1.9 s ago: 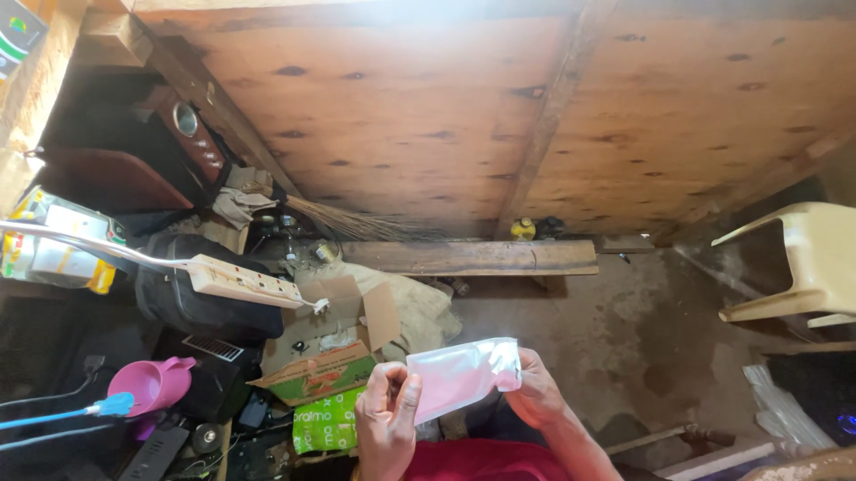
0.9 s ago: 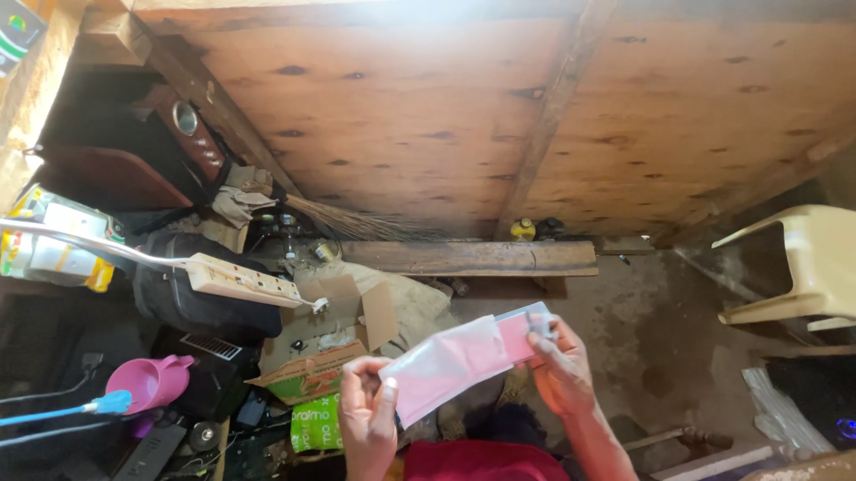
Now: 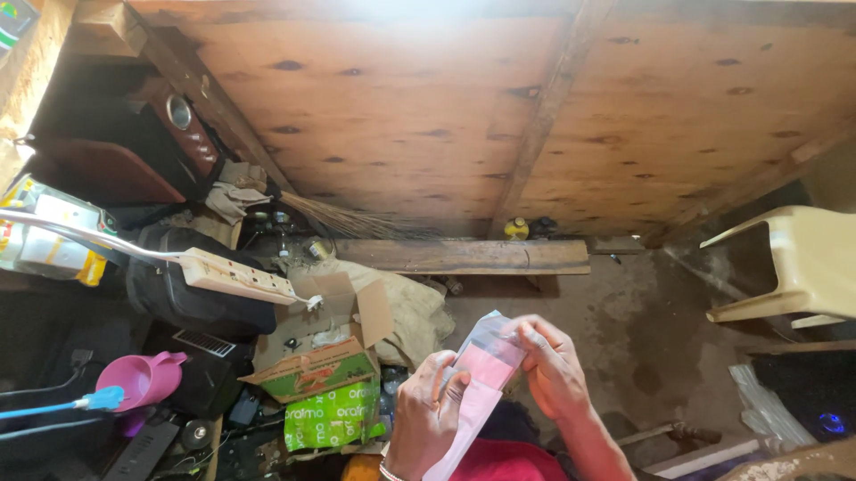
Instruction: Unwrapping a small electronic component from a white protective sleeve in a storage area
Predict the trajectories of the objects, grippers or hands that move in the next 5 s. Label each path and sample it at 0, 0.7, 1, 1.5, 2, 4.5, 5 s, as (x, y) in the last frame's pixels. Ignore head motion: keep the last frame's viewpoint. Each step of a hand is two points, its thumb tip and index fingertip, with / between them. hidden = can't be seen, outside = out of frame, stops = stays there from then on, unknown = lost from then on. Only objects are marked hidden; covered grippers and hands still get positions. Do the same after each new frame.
pink component in translucent white sleeve: (476, 385) (471, 389) (474, 391) (485, 400) (493, 413) hidden hidden
left hand: (464, 374)/(457, 358) (457, 380)/(450, 366) (460, 384)/(453, 370) (471, 395)/(467, 381) (481, 407)/(475, 390) unknown
right hand: (521, 326)/(507, 334) (498, 367)/(500, 367) (524, 357)/(513, 349) (510, 369)/(508, 358) (504, 394)/(505, 375) unknown

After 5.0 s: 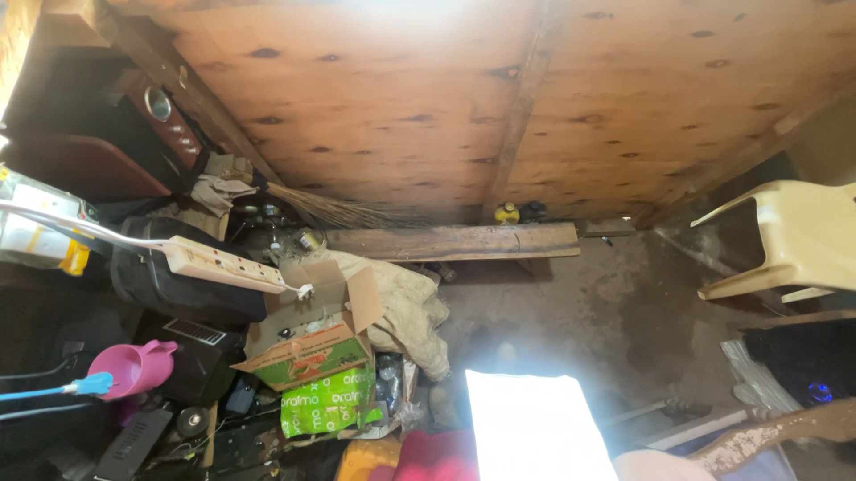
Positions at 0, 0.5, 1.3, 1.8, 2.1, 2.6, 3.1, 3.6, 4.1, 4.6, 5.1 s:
pink component in translucent white sleeve: hidden (485, 384) (455, 371) (452, 369) (442, 364) (453, 358) (456, 362) (453, 379) (460, 381) (458, 386) (450, 386)

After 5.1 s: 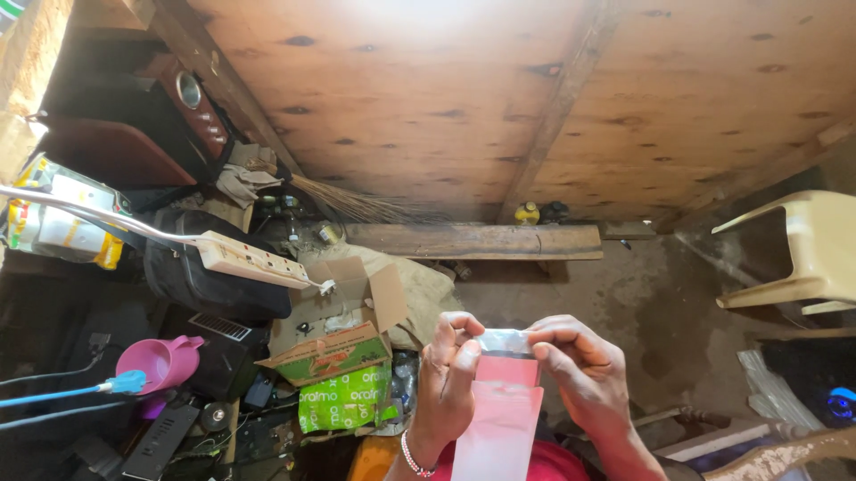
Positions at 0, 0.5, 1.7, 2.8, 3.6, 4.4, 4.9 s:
pink component in translucent white sleeve: (503, 408) (507, 401) (688, 221) (656, 139) (591, 123) (587, 119) (575, 129)
left hand: (469, 345)/(479, 340) (486, 330)/(492, 347) (698, 178)/(692, 189) (669, 86)/(665, 101) (597, 75)/(592, 93) (586, 62)/(584, 85) (574, 58)/(577, 79)
right hand: (539, 348)/(532, 343) (533, 343)/(538, 324) (696, 213)/(689, 217) (671, 147)/(663, 147) (606, 125)/(603, 133) (608, 120)/(606, 129) (589, 141)/(585, 143)

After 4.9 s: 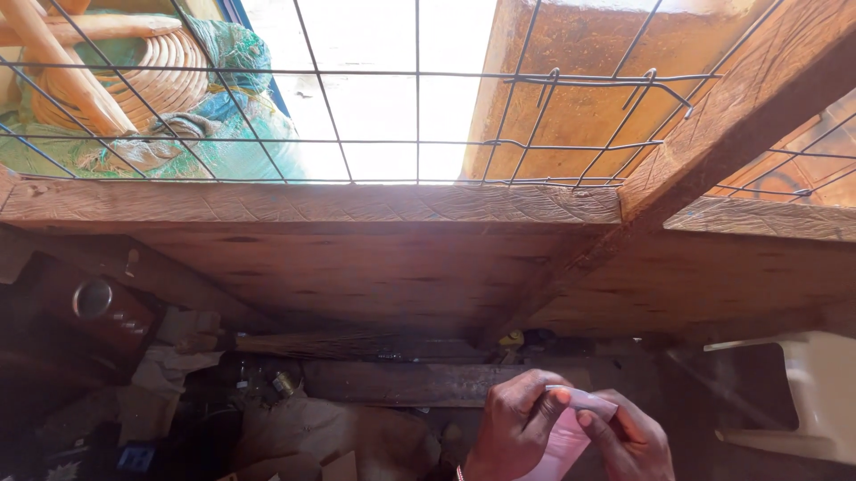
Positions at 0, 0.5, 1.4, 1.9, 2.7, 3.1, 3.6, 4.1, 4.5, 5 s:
pink component in translucent white sleeve: (567, 433) (560, 433) (548, 438) (544, 431) (551, 447) (529, 424) (552, 435) (630, 439) (727, 452) outside
left hand: (567, 395)/(569, 393) (559, 450)/(601, 432) (544, 464)/(583, 425) (540, 446)/(579, 413) (554, 461)/(577, 438) (537, 437)/(561, 412) (575, 442)/(586, 430) (661, 467)/(656, 406) (783, 474)/(754, 412) outside/(695, 476)
right hand: (583, 418)/(578, 406) (601, 412)/(593, 408) (554, 443)/(550, 435) (579, 424)/(581, 420) (570, 437)/(563, 432) (545, 419)/(551, 413) (580, 434)/(562, 431) (653, 446)/(639, 431) (747, 443)/(734, 434) outside

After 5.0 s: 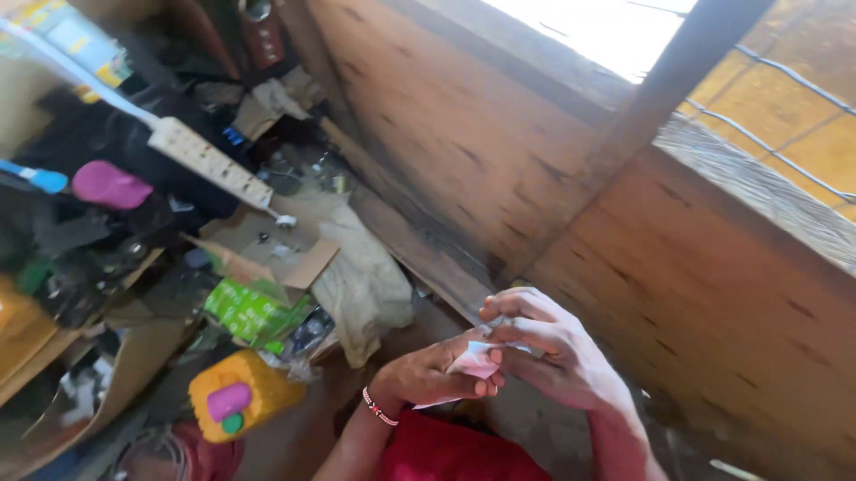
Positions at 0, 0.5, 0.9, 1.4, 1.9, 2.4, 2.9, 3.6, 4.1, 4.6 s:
pink component in translucent white sleeve: (471, 363) (333, 407) (270, 442) (269, 409) (288, 394) (327, 382) (335, 387) stops
left hand: (488, 388)/(508, 354) (359, 406)/(389, 393) (299, 423)/(331, 398) (240, 387)/(255, 384) (258, 395)/(278, 383) (307, 372)/(325, 366) (317, 373)/(333, 373) stops
right hand: (497, 356)/(489, 340) (342, 368)/(332, 363) (267, 405)/(269, 401) (284, 382)/(293, 374) (308, 382)/(308, 373) (324, 378)/(335, 368) (334, 382)/(339, 366) (332, 387)/(344, 373) (334, 384)/(344, 368) (341, 395)/(345, 368)

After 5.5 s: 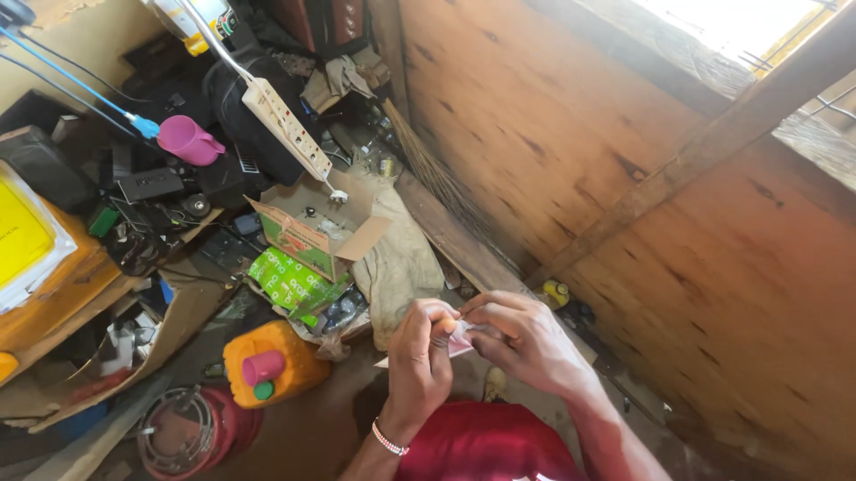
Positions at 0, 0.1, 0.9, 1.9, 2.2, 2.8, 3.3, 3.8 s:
pink component in translucent white sleeve: (455, 341) (458, 347) (389, 367) (395, 372) (396, 374) (441, 373) (460, 369) (459, 357)
left hand: (447, 321)/(451, 326) (448, 324)/(452, 329) (362, 342)/(373, 332) unknown
right hand: (464, 335)/(465, 328) (470, 340)/(471, 334) outside/(767, 289) outside outside outside (656, 321)/(638, 309) (489, 360)/(493, 351)

